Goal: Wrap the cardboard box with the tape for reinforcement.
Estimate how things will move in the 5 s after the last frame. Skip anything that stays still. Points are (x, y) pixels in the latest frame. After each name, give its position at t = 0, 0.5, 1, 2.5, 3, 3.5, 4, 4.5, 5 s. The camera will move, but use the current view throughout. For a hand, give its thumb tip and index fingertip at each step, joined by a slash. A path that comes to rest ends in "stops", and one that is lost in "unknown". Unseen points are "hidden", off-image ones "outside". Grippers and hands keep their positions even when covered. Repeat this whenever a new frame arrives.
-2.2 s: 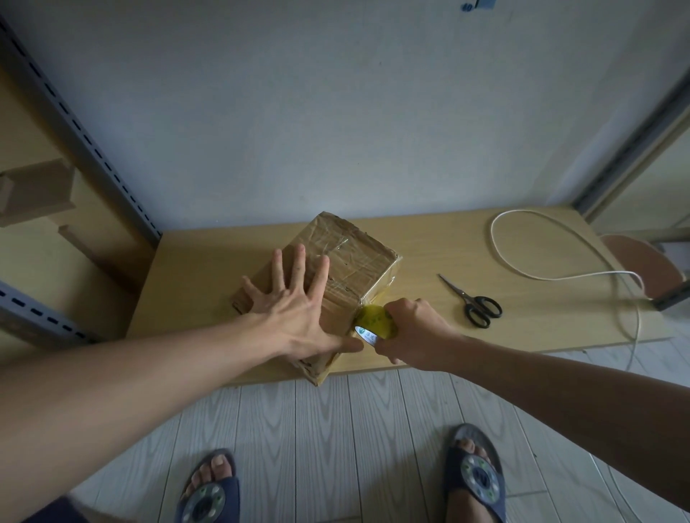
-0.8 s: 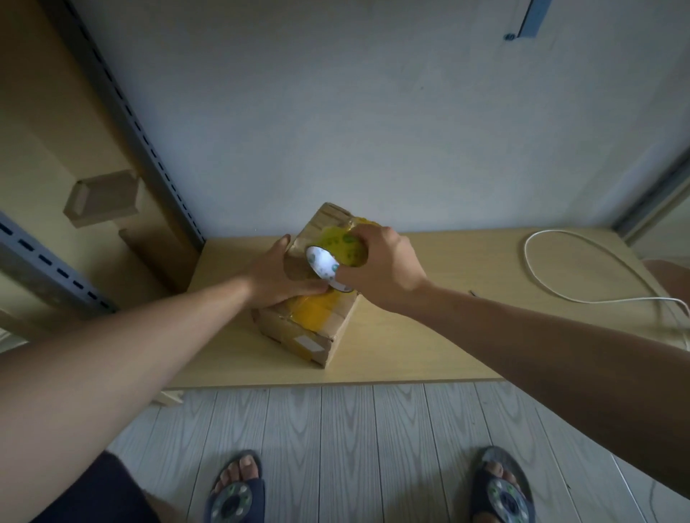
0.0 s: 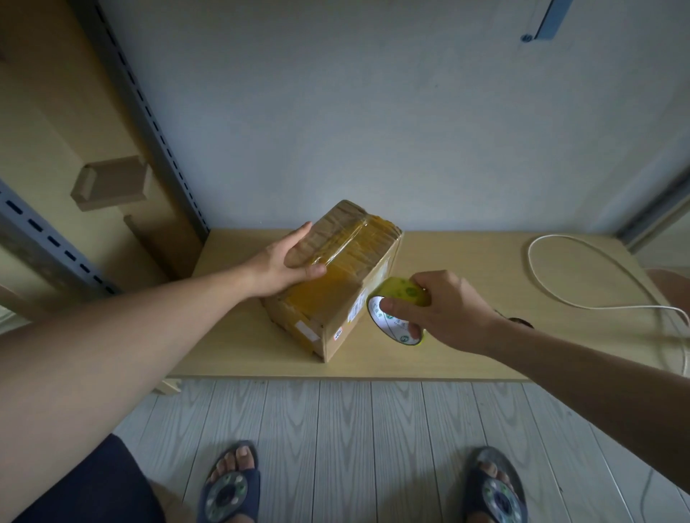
cardboard box: (334, 278) (337, 277) (344, 277) (386, 314) (394, 309) stops
yellow tape roll: (397, 310) (399, 310) (390, 317) (387, 279) (461, 332) (477, 362) (463, 366) (489, 340) (476, 361)
left hand: (329, 268)/(312, 222) (326, 268)/(314, 222) (342, 278)/(355, 243) (369, 311)/(368, 270) (384, 309)/(369, 251) (381, 309)/(369, 253) (377, 308)/(370, 256) (380, 313)/(368, 256) (375, 311)/(364, 255)
right hand: (383, 297)/(410, 313) (384, 306)/(417, 317) (379, 312)/(400, 327) (392, 287)/(403, 279) (462, 335)/(479, 330) (471, 368)/(503, 368) (460, 377)/(488, 376) (477, 348)/(519, 352) (469, 371)/(506, 375)

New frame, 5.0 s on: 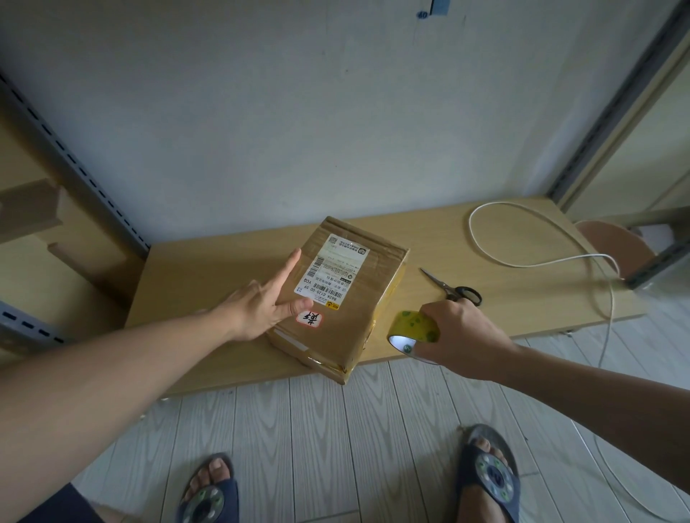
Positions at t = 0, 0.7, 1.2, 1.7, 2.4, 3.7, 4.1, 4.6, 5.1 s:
cardboard box: (337, 297) (335, 291) (321, 284) (271, 273) (270, 267) (287, 260) (304, 263) (305, 282) (305, 285)
yellow tape roll: (414, 333) (400, 323) (368, 298) (262, 225) (304, 237) (343, 266) (332, 224) (272, 242) (285, 237)
left hand: (313, 301)/(299, 248) (349, 335)/(361, 263) (325, 297)/(317, 232) (234, 259)/(244, 236) (241, 251)/(248, 222) (314, 280)/(278, 227) (303, 269)/(284, 222) (299, 281)/(300, 264) (298, 278)/(280, 259)
right hand: (409, 343)/(441, 341) (393, 332)/(416, 332) (359, 299)/(383, 296) (275, 236)/(277, 218) (311, 234)/(317, 230) (344, 265)/(349, 260) (336, 223)/(344, 218) (274, 255)/(286, 245) (289, 240)/(295, 230)

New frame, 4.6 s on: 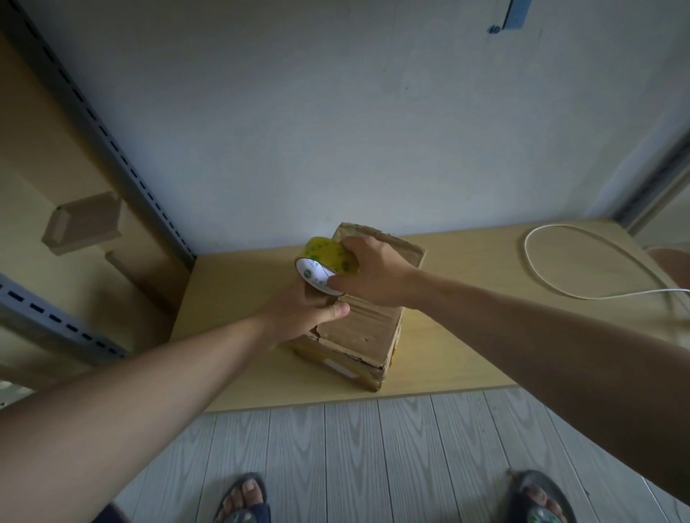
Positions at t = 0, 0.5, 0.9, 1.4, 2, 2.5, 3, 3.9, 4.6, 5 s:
cardboard box: (356, 307) (355, 310) (349, 304) (364, 304) (363, 305) (369, 303) (362, 298) (362, 293) (345, 296) (349, 295)
yellow tape roll: (326, 265) (341, 263) (395, 285) (429, 310) (438, 324) (430, 327) (429, 328) (419, 293) (328, 247) (386, 260)
left hand: (350, 307)/(350, 288) (350, 304)/(327, 279) (347, 307)/(307, 261) (353, 309)/(330, 279) (350, 304)/(316, 277) (373, 322)/(361, 269) (388, 349)/(401, 276) (390, 311)/(340, 242) (321, 269)/(331, 253) (322, 268)/(333, 243)
right hand: (328, 279)/(339, 269) (345, 265)/(352, 255) (384, 289)/(401, 281) (429, 314)/(446, 308) (442, 325)/(453, 321) (434, 335)/(448, 330) (422, 335)/(440, 323) (427, 302)/(434, 292) (340, 261)/(337, 243) (391, 256)/(393, 248)

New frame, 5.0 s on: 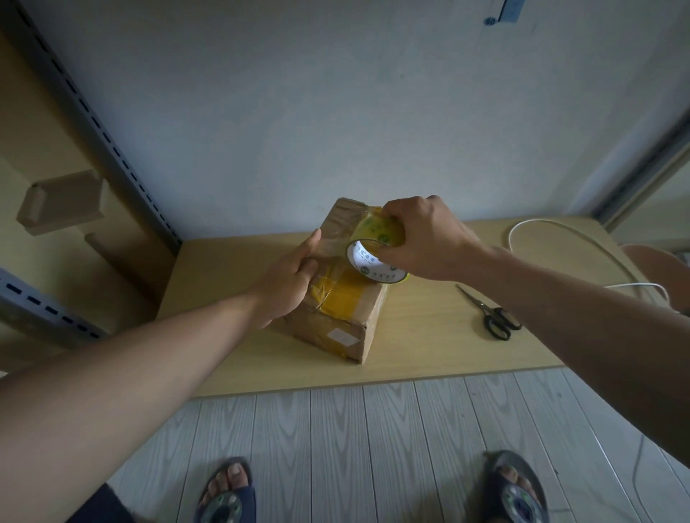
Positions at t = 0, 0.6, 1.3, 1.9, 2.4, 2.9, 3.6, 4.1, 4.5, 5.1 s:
cardboard box: (339, 283) (357, 285) (362, 284) (369, 283) (350, 299) (346, 297) (353, 295) (352, 294) (360, 290) (354, 290)
yellow tape roll: (377, 248) (425, 292) (423, 312) (424, 290) (325, 261) (377, 290) (448, 326) (434, 338) (420, 336) (426, 333)
left hand: (313, 256)/(324, 231) (324, 257)/(338, 233) (323, 260)/(339, 237) (381, 311)/(366, 231) (333, 304)/(329, 273) (329, 298)/(322, 253) (334, 303)/(324, 252) (333, 300)/(323, 253) (404, 358)/(384, 268) (401, 347)/(382, 268)
right hand: (382, 244)/(384, 236) (421, 281)/(431, 275) (429, 304)/(434, 299) (428, 302)/(440, 287) (334, 279)/(342, 264) (358, 297)/(378, 283) (455, 328)/(461, 322) (432, 344)/(447, 337) (413, 343)/(433, 332) (419, 342)/(437, 332)

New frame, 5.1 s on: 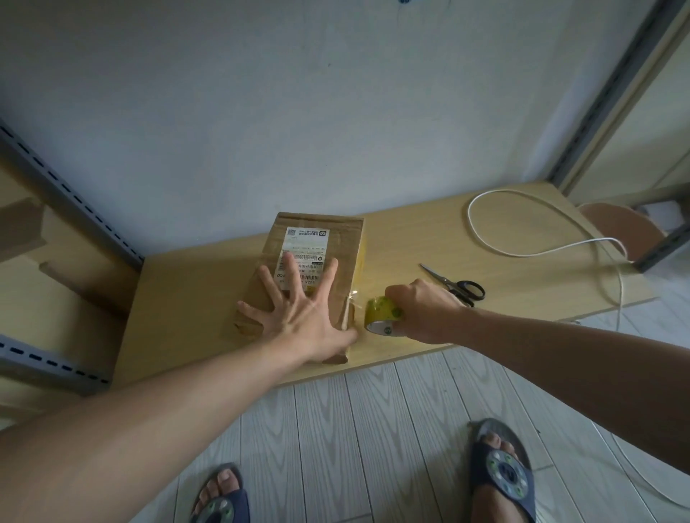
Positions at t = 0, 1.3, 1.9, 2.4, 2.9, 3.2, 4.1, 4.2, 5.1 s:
cardboard box: (307, 283) (219, 277) (230, 272) (233, 271) (244, 268) (294, 272) (286, 284) (286, 283) (289, 277)
yellow tape roll: (384, 315) (220, 252) (299, 270) (304, 283) (309, 277) (320, 255) (279, 263) (290, 262) (367, 279)
left hand: (360, 332)/(333, 256) (175, 268)/(189, 242) (184, 267)/(196, 239) (184, 265)/(199, 240) (273, 293)/(234, 228) (278, 286)/(263, 233) (263, 298)/(255, 250) stops
right hand: (378, 324)/(395, 312) (228, 256)/(238, 241) (306, 269)/(314, 262) (321, 284)/(322, 277) (317, 284)/(324, 276) (323, 260)/(332, 247) (277, 268)/(288, 253) (285, 266)/(297, 249) (364, 282)/(377, 271)

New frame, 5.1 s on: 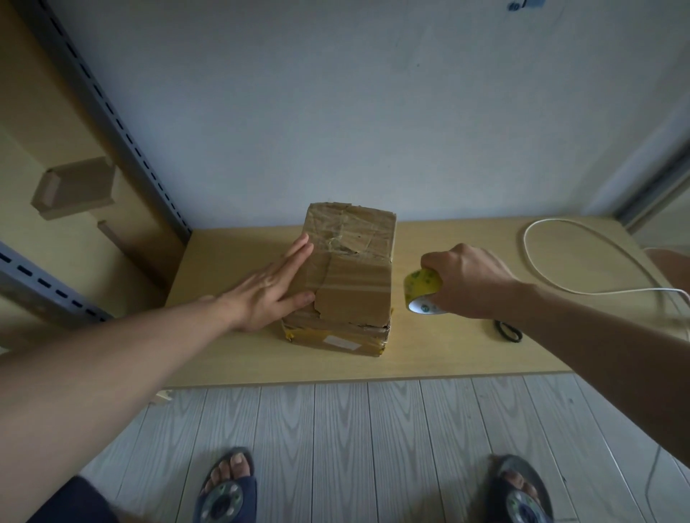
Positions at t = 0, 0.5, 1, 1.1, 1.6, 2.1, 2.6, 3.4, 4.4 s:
cardboard box: (343, 276) (345, 275) (344, 273) (347, 275) (342, 281) (324, 266) (313, 264) (315, 262) (322, 262)
yellow tape roll: (425, 291) (409, 305) (414, 305) (418, 312) (408, 287) (348, 237) (312, 232) (371, 242) (389, 283)
left hand: (315, 296)/(311, 241) (331, 284)/(318, 242) (355, 277)/(296, 242) (353, 278)/(297, 243) (322, 256)/(314, 263) (281, 252)/(291, 265) (304, 274)/(314, 236) (305, 284)/(300, 230) (340, 275)/(310, 224)
right hand: (421, 294)/(438, 286) (418, 302)/(422, 299) (418, 311)/(420, 300) (428, 308)/(425, 301) (408, 275)/(412, 255) (364, 246)/(365, 227) (315, 238)/(322, 221) (376, 236)/(370, 227) (391, 284)/(401, 280)

